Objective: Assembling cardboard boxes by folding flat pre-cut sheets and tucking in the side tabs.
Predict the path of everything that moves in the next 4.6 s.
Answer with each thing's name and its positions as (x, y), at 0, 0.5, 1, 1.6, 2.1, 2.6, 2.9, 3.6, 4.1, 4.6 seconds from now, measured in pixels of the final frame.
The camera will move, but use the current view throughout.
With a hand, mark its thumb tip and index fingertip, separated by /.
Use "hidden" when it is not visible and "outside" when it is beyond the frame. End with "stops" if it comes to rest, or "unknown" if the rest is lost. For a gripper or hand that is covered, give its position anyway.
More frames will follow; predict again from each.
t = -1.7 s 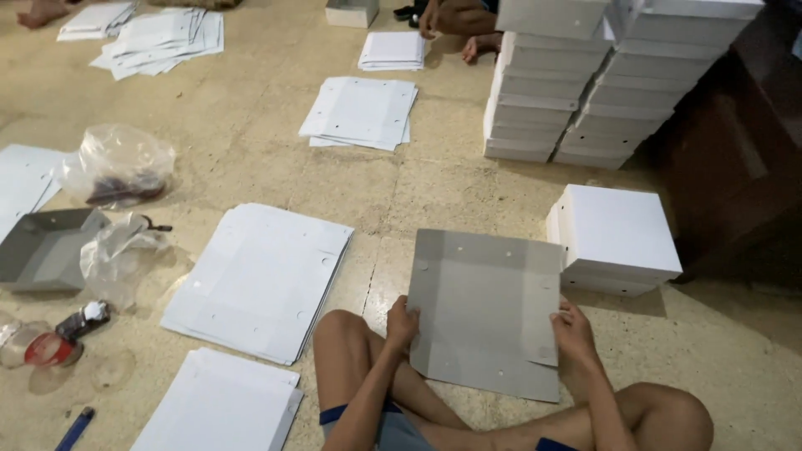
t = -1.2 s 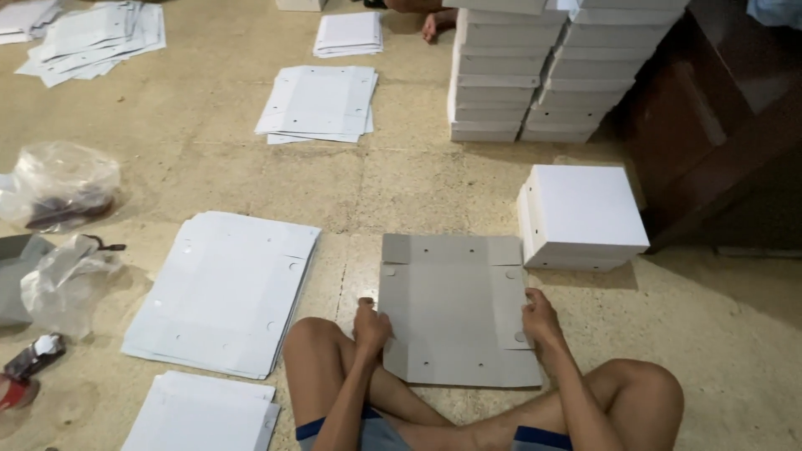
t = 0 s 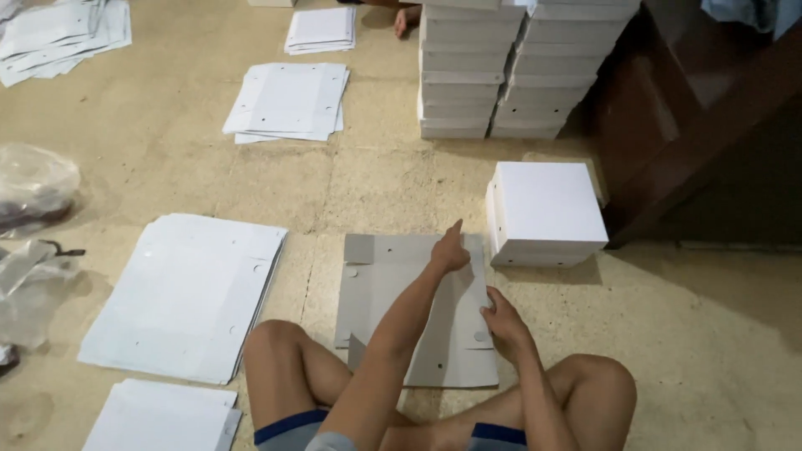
grey cardboard box blank: (416, 308) (415, 309) (413, 314) stops
left hand: (463, 253)/(458, 221) (474, 235)/(466, 238) (451, 270)/(449, 262) (465, 276)/(462, 280) (460, 282)/(465, 286) (463, 283)/(470, 288) (461, 281)/(467, 284) (468, 290)/(472, 287) (471, 283)/(467, 282) (468, 281)/(465, 285)
right hand: (480, 306)/(481, 288) (475, 309)/(478, 289) (481, 298)/(477, 285) (484, 281)/(478, 288) (473, 278)/(473, 282) (474, 278)/(473, 283) (469, 279)/(468, 286) (473, 279)/(471, 282) (481, 277)/(470, 289) (469, 364)/(479, 365)

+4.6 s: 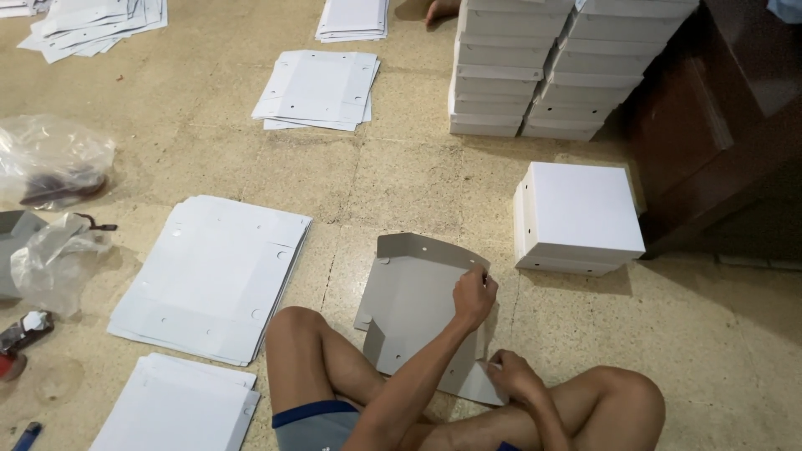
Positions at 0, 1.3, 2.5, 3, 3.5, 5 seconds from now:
grey cardboard box blank: (429, 316) (421, 299) (417, 294) (416, 293) (414, 293) (437, 311)
left hand: (489, 283)/(485, 286) (492, 283)/(481, 281) (467, 345)/(460, 351) (459, 348)/(466, 344) (462, 345)/(467, 341) (443, 393)/(439, 388)
right hand: (484, 366)/(494, 368) (473, 332)/(480, 330) (473, 338)/(479, 334) (477, 335)/(472, 347) (474, 336)/(472, 352) (501, 322)/(516, 311)

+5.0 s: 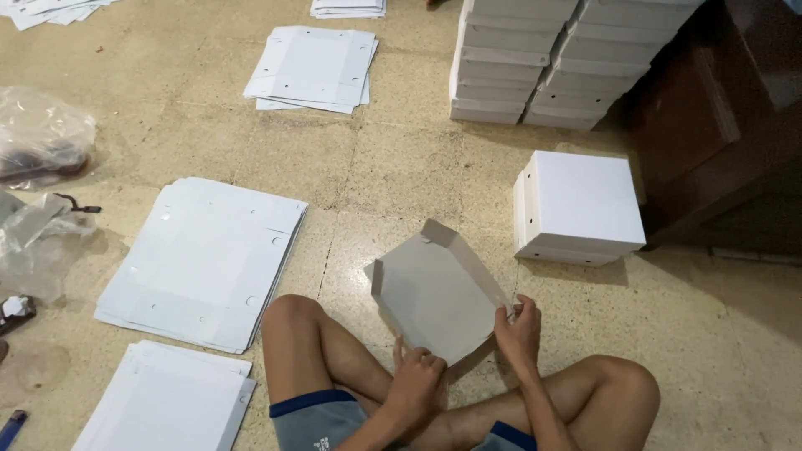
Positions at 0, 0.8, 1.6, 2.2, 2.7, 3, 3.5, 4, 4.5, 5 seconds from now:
grey cardboard box blank: (437, 297) (441, 312) (447, 326) (447, 327) (452, 333) (454, 333) (440, 313) (422, 281) stops
left hand: (443, 379)/(439, 373) (392, 273)/(399, 273) (405, 275)/(412, 280) (411, 275)/(412, 275) (415, 283)/(412, 283) (416, 278)/(412, 282) (432, 246)/(431, 245) (464, 247)/(466, 245) (460, 319)/(454, 304) (458, 338)/(461, 329)
right hand: (502, 309)/(517, 298) (491, 287)/(496, 284) (475, 276)/(472, 274) (478, 280)/(478, 285) (485, 275)/(488, 277) (484, 276)/(488, 280) (490, 279)/(491, 282) (477, 308)/(478, 312) (465, 321)/(468, 331) (466, 318)/(463, 328)

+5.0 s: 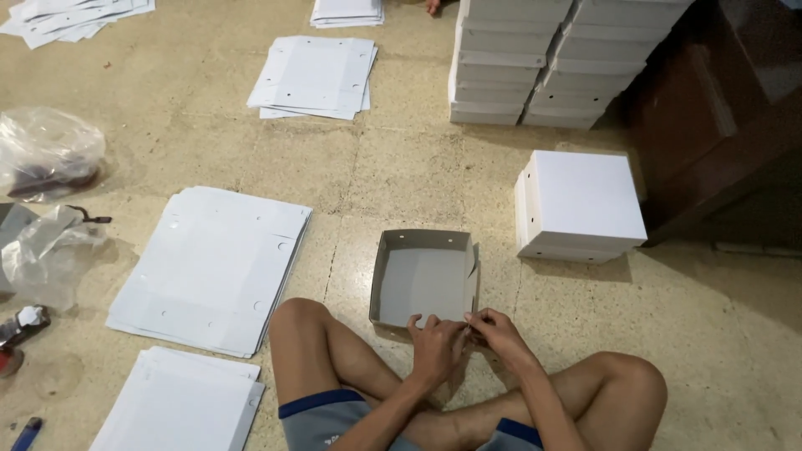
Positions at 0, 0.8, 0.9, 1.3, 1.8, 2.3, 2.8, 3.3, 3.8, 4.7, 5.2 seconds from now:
grey cardboard box blank: (424, 281) (416, 274) (416, 274) (418, 273) (417, 272) (419, 274) (419, 281) (430, 311) stops
left hand: (462, 336)/(465, 327) (451, 330)/(454, 321) (452, 331)/(456, 320) (449, 329)/(454, 315) (453, 333)/(456, 315) (457, 336)/(461, 317) (455, 332)/(449, 338) (473, 361)/(469, 357) (484, 286)/(476, 290) (474, 286)/(473, 291) (477, 288)/(476, 290)
right hand: (469, 317)/(467, 327) (464, 322)/(460, 329) (466, 321)/(458, 324) (463, 321)/(455, 322) (462, 319)/(457, 325) (465, 319)/(461, 333) (470, 312)/(466, 330) (488, 290)/(492, 278) (486, 289)/(488, 286) (483, 291)/(477, 295) (486, 291)/(481, 295)

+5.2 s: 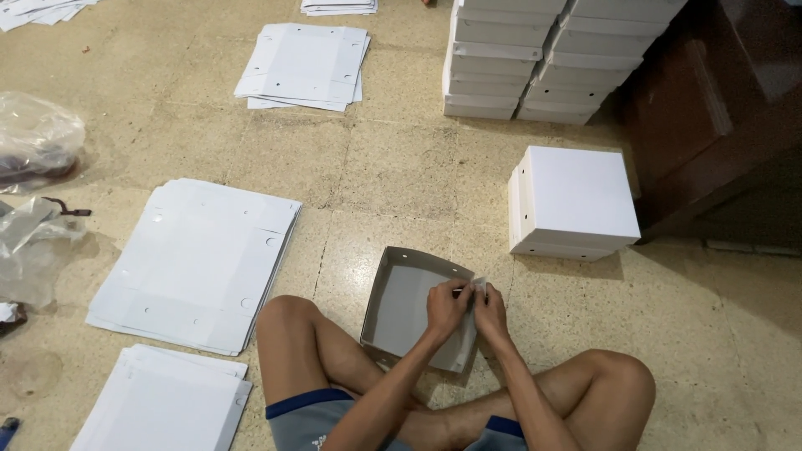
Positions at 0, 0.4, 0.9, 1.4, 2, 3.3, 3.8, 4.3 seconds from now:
left hand: (471, 284)/(470, 285) (469, 288)/(469, 288) (469, 294)/(473, 291) (466, 297)/(473, 296) (473, 306)/(476, 289) (468, 288)/(463, 288) (389, 264)/(393, 247) (384, 257)/(398, 257)
right hand: (480, 287)/(475, 290) (478, 287)/(471, 287) (477, 290)/(472, 288) (475, 289)/(475, 292) (481, 286)/(477, 295) (503, 277)/(491, 278) (465, 273)/(476, 261) (467, 283)/(455, 264)

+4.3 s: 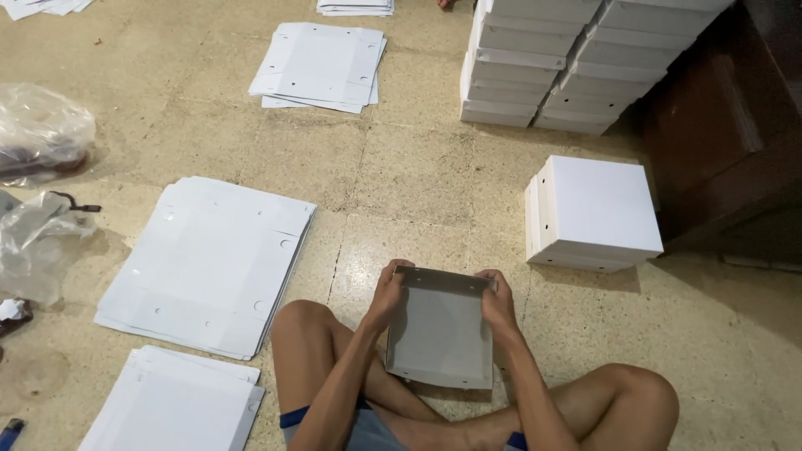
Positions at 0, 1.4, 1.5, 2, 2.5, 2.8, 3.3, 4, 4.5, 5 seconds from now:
grey cardboard box blank: (440, 327) (441, 333) (441, 332) (442, 332) (444, 317) (454, 275) (443, 248) (440, 245) (443, 242) (443, 254)
left hand: (401, 266)/(415, 266) (404, 281)/(416, 275) (403, 280)/(416, 274) (403, 280)/(416, 275) (417, 272)/(406, 256) (417, 282)/(384, 261) (421, 275)/(398, 251) (415, 283)/(399, 253) (416, 279)/(398, 253) (397, 265)/(397, 272)
right hand: (485, 295)/(472, 275) (489, 299)/(480, 286) (489, 299)/(481, 288) (490, 299)/(481, 288) (490, 294)/(487, 273) (505, 280)/(517, 273) (477, 277)/(491, 259) (470, 284)/(482, 263) (460, 285)/(485, 261) (460, 300)/(487, 277)

